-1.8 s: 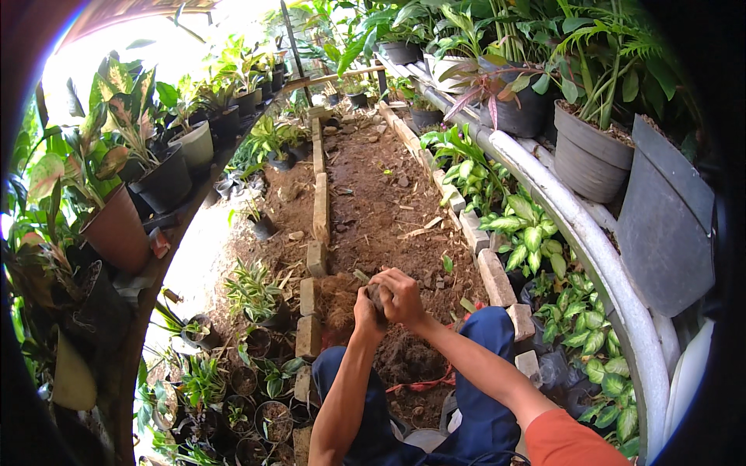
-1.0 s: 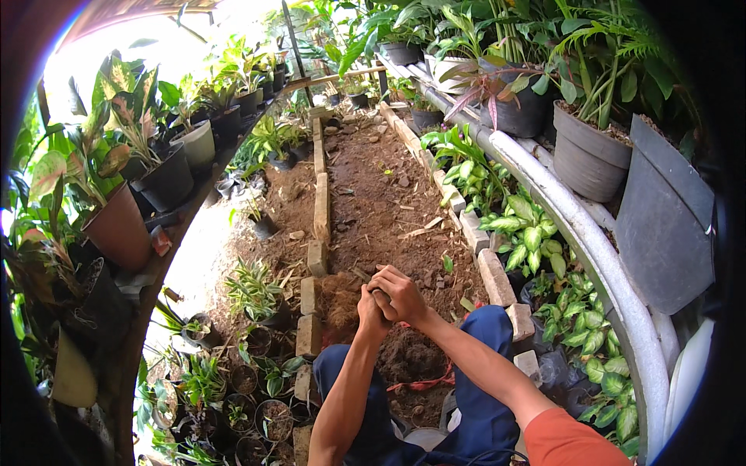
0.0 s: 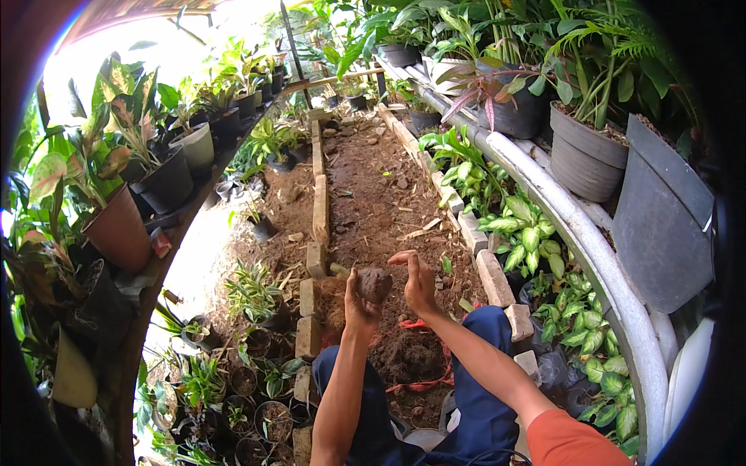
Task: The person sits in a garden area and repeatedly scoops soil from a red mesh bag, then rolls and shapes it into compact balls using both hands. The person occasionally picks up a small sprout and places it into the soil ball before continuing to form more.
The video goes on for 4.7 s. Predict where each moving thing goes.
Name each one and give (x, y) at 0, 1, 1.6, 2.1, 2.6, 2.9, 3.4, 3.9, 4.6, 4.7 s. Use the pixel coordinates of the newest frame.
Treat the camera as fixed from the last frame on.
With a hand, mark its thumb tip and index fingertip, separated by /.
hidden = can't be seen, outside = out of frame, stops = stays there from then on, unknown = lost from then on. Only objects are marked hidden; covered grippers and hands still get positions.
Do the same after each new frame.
soil ball with sprout: (373, 285) (386, 290) (375, 287) (381, 292) (394, 281) (400, 277) (403, 277) (402, 284) (388, 288) (394, 292)
left hand: (350, 272)/(370, 268) (364, 272)/(385, 270) (353, 275)/(371, 270) (358, 274)/(390, 285) (347, 272)/(368, 288) stops
right hand: (414, 254)/(395, 262) (402, 266)/(387, 263) (394, 289)/(377, 264) (387, 311)/(377, 273) (388, 275)/(380, 267) (391, 274)/(387, 263) (399, 271)/(390, 257) (393, 280)/(385, 276) (387, 285)/(373, 269) (388, 289)/(374, 273)

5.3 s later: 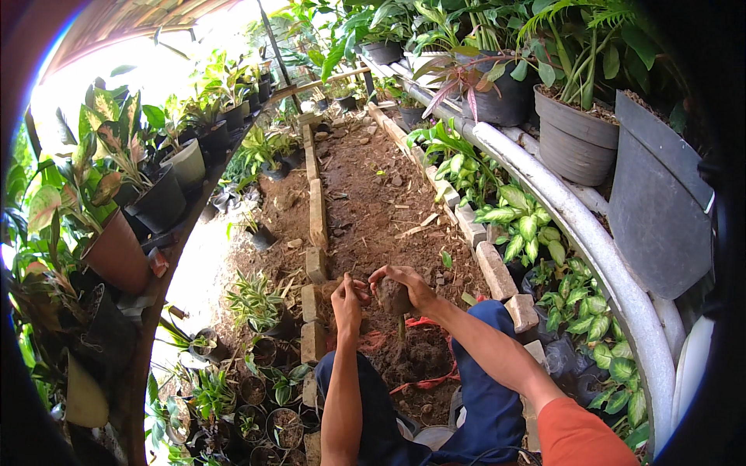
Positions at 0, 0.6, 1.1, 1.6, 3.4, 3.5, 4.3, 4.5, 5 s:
soil ball with sprout: (395, 296) (389, 288) (396, 286) (390, 280) (384, 302) (384, 302) (372, 292) (374, 300) (374, 300)
left hand: (346, 274)/(364, 286) (346, 273)/(364, 287) (346, 273)/(363, 286) (345, 273)/(363, 287) (371, 277)/(386, 278) (372, 278)/(387, 278) (350, 274)/(372, 273) (358, 276)/(377, 272) (360, 279)/(367, 269)
right hand: (387, 275)/(373, 279) (387, 267)/(374, 267) (393, 263)/(382, 269) (400, 255)/(381, 258) (417, 243)/(394, 258) stops

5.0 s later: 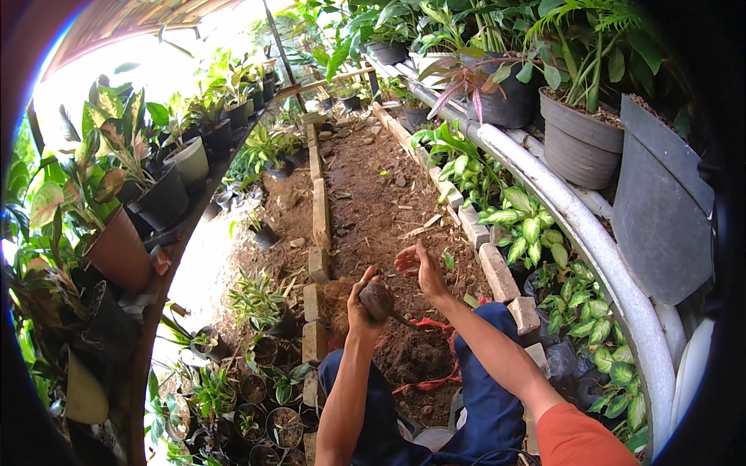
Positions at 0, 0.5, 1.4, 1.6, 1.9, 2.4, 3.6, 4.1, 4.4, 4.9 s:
left hand: (363, 280)/(370, 270) (355, 277)/(371, 279) (364, 283)/(381, 277) (368, 290)/(383, 282) (368, 291)/(378, 287) (365, 276)/(384, 272) (364, 285)/(377, 277) (363, 285)/(374, 280) (361, 275)/(383, 272) (369, 285)/(383, 280)
right hand: (422, 240)/(401, 257) (421, 241)/(400, 257) (377, 296)/(375, 277) (368, 306)/(371, 286) (372, 305)/(373, 296) (387, 271)/(379, 271) (363, 301)/(373, 279) (368, 294)/(373, 284) (386, 266)/(381, 269) (370, 302)/(376, 292)

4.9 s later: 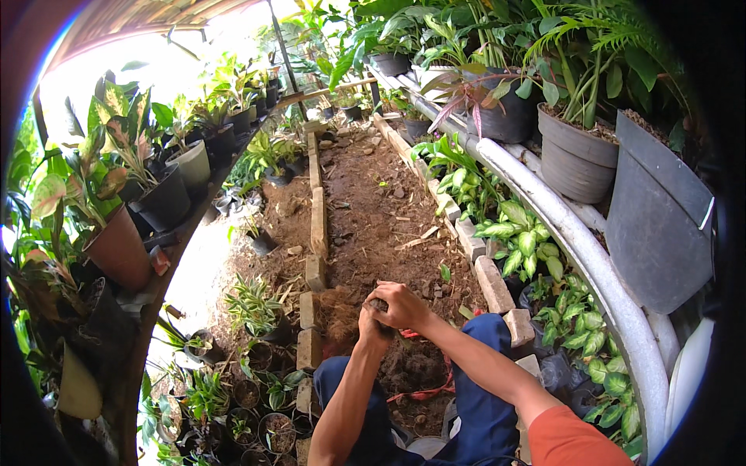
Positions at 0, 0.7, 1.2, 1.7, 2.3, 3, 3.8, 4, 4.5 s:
soil ball with sprout: (381, 309) (379, 306) (380, 307) (373, 307) (370, 308) (370, 310) (394, 301) (397, 300) (398, 293)
left hand: (365, 294)/(379, 289) (358, 291)/(378, 286) (362, 291)/(381, 287) (358, 287)/(373, 288) (356, 288)/(370, 285) (352, 289)/(368, 292) (346, 287)/(368, 281) (342, 287)/(364, 282) (340, 288)/(362, 285)
right hand: (367, 310)/(373, 301) (374, 318)/(368, 290) (371, 321)/(369, 295) (404, 261)/(388, 275) (401, 262)/(388, 277) (391, 268)/(387, 280) (382, 284)/(383, 289) (390, 276)/(385, 285) (392, 277)/(388, 280)

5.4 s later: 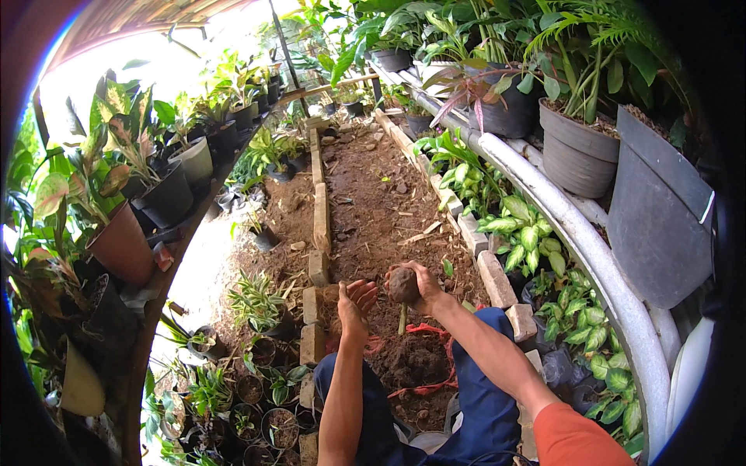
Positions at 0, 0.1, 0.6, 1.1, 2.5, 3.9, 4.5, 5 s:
soil ball with sprout: (403, 284) (405, 284) (407, 282) (412, 279) (404, 276) (409, 271) (401, 270) (362, 299)
left hand: (340, 283)/(362, 281) (340, 283)/(362, 281) (338, 282)/(360, 280) (342, 282)/(363, 281) (341, 281)/(360, 280) (342, 281)/(359, 280) (393, 292)/(371, 261) (335, 283)/(360, 278)
right hand: (406, 262)/(392, 268) (408, 260)/(394, 267) (410, 254)/(394, 270) (417, 248)/(400, 268) (413, 249)/(394, 262) (416, 246)/(398, 259) (415, 254)/(385, 267) (397, 267)/(394, 302)

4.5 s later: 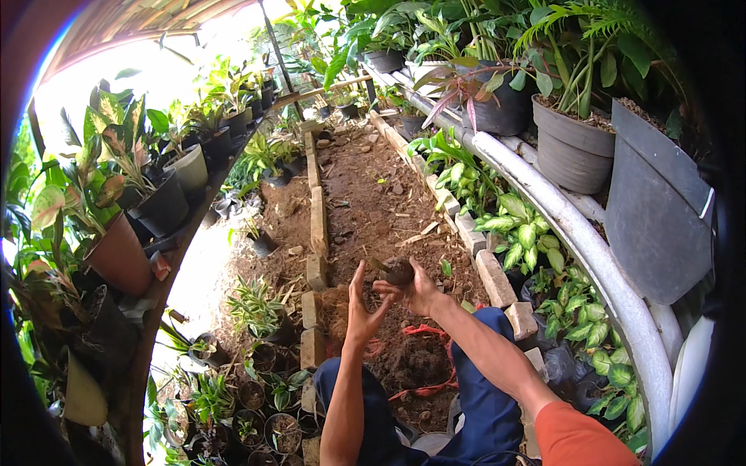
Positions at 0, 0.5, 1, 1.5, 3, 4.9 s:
soil ball with sprout: (397, 273) (360, 303) (373, 301) (379, 296) (362, 303) (331, 320)
left hand: (390, 295)/(367, 265) (332, 288)/(356, 282) (358, 285)/(373, 279) (361, 286)/(383, 276) (337, 292)/(358, 287) (314, 304)/(327, 300)
right hand: (411, 256)/(382, 270) (394, 270)/(392, 305) (380, 292)/(372, 277) (369, 297)/(375, 277) (424, 251)/(402, 266) (416, 357)/(424, 351)

